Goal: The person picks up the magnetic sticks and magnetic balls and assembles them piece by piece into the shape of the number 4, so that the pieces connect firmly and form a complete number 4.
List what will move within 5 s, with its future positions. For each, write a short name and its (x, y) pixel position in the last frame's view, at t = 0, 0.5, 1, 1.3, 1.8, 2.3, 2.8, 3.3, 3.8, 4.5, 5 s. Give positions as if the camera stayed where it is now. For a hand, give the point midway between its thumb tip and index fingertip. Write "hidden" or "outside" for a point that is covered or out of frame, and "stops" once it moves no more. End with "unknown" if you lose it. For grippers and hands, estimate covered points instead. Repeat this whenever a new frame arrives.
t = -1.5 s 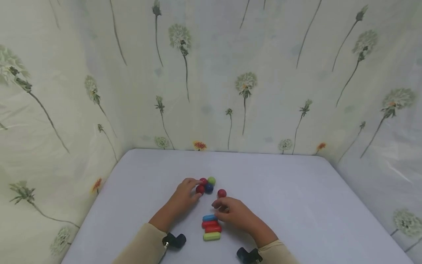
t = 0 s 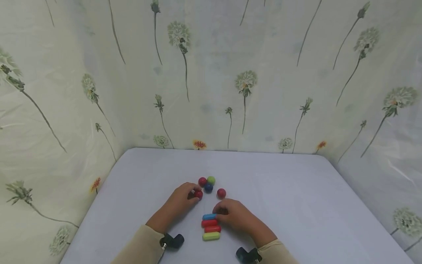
red magnetic ball: (198, 194) (199, 197) (199, 200) (200, 202) (201, 204) stops
blue magnetic stick: (210, 216) (212, 215) (213, 211) (214, 209) (214, 207) stops
left hand: (209, 192) (210, 195) (209, 199) (210, 201) stops
right hand: (222, 212) (224, 211) (224, 206) (225, 204) (225, 203) (226, 203) (225, 201) (227, 198) (235, 190) (229, 189) (230, 192)

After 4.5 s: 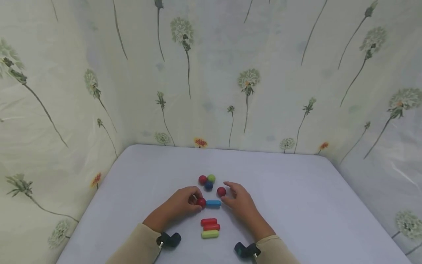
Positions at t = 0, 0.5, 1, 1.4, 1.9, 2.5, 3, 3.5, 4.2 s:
red magnetic ball: (222, 191) (223, 193) (223, 194) (224, 195) (224, 198) (225, 200) (225, 200) (225, 201) hidden
right hand: (230, 188) (230, 191) (231, 192) (231, 193) (231, 195) (232, 198) (232, 198) (233, 194) (223, 208)

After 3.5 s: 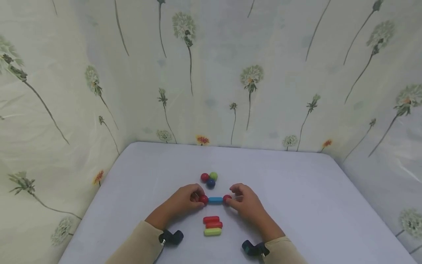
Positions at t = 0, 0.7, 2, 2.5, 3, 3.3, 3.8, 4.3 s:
red magnetic stick: (211, 219) (211, 219) (210, 219) (210, 219) (210, 219) (211, 215) (212, 209) (213, 206)
right hand: (235, 192) (226, 206) (221, 215) (221, 216) (220, 215) (220, 211) (224, 205) (224, 201)

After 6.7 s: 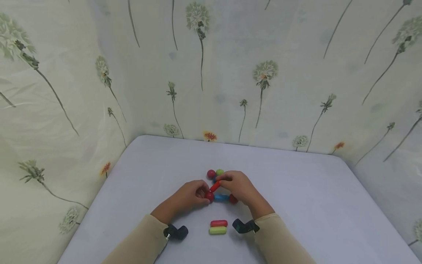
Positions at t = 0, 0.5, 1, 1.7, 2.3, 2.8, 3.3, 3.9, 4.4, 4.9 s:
dark blue magnetic ball: (215, 180) hidden hidden hidden hidden (218, 177) (219, 178) (217, 170) stops
right hand: (225, 179) (221, 176) (219, 175) (218, 175) (224, 173) (225, 176) (227, 176) (225, 169) stops

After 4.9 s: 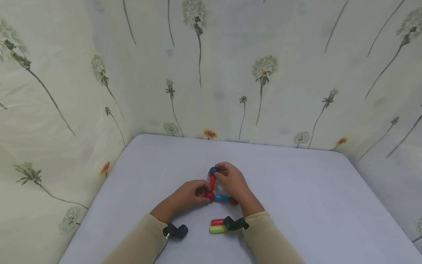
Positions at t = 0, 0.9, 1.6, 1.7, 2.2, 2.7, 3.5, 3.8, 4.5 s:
red magnetic stick: (218, 222) (218, 222) (218, 222) (218, 222) (218, 222) (217, 222) (218, 220) (219, 216) (232, 188)
right hand: (223, 168) (223, 169) (230, 167) (232, 167) (223, 201) (224, 218) (225, 219) (227, 215) (239, 185)

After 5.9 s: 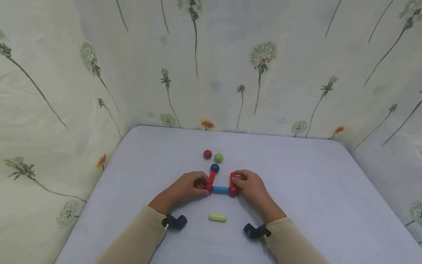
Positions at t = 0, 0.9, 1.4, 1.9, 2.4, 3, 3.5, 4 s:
red magnetic ball: (207, 154) (207, 154) (207, 154) (203, 155) (204, 152) (222, 155) (227, 167) (230, 167)
right hand: (241, 174) (233, 158) (212, 148) (210, 152) (212, 154) (225, 157) (229, 166) (234, 166)

